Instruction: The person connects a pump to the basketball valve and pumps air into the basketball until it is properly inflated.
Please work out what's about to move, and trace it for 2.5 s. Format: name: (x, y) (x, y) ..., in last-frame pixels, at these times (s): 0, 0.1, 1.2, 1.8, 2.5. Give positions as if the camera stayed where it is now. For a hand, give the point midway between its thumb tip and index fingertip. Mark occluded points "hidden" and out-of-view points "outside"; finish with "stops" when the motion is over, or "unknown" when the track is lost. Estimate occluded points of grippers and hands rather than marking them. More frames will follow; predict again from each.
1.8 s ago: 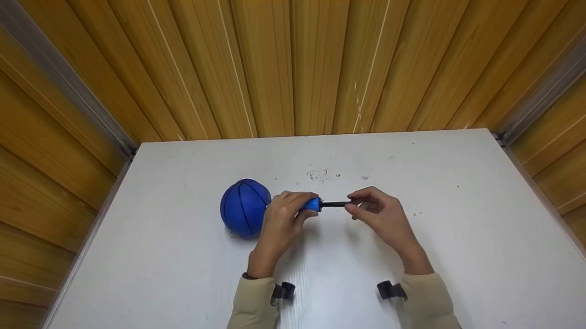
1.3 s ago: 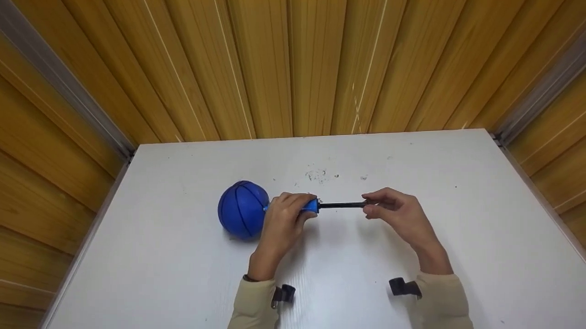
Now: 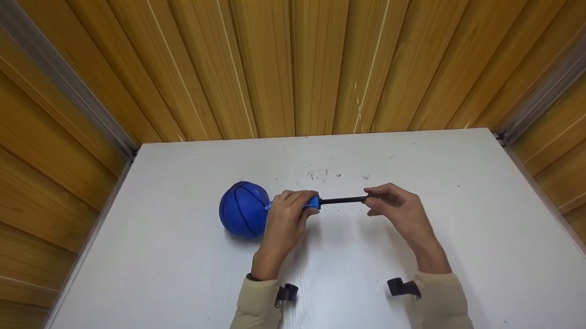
right hand: (370, 201) (362, 202) (374, 205) (338, 213) (372, 205)

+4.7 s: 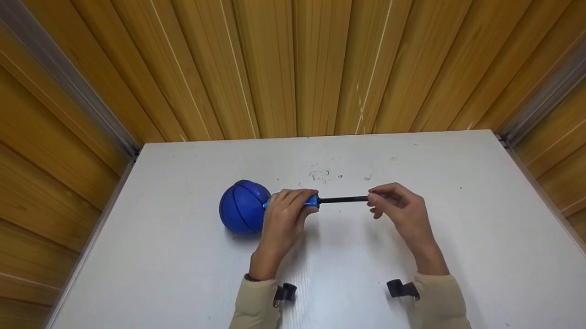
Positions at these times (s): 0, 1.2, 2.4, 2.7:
right hand: (373, 199) (368, 201) (357, 205) (378, 197)

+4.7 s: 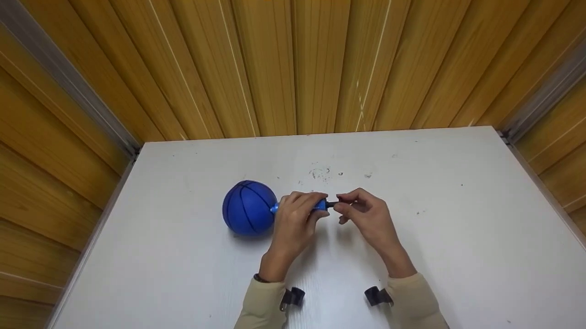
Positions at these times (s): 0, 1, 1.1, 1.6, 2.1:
left hand: (334, 206) (325, 208) (320, 208) (319, 213) (309, 207)

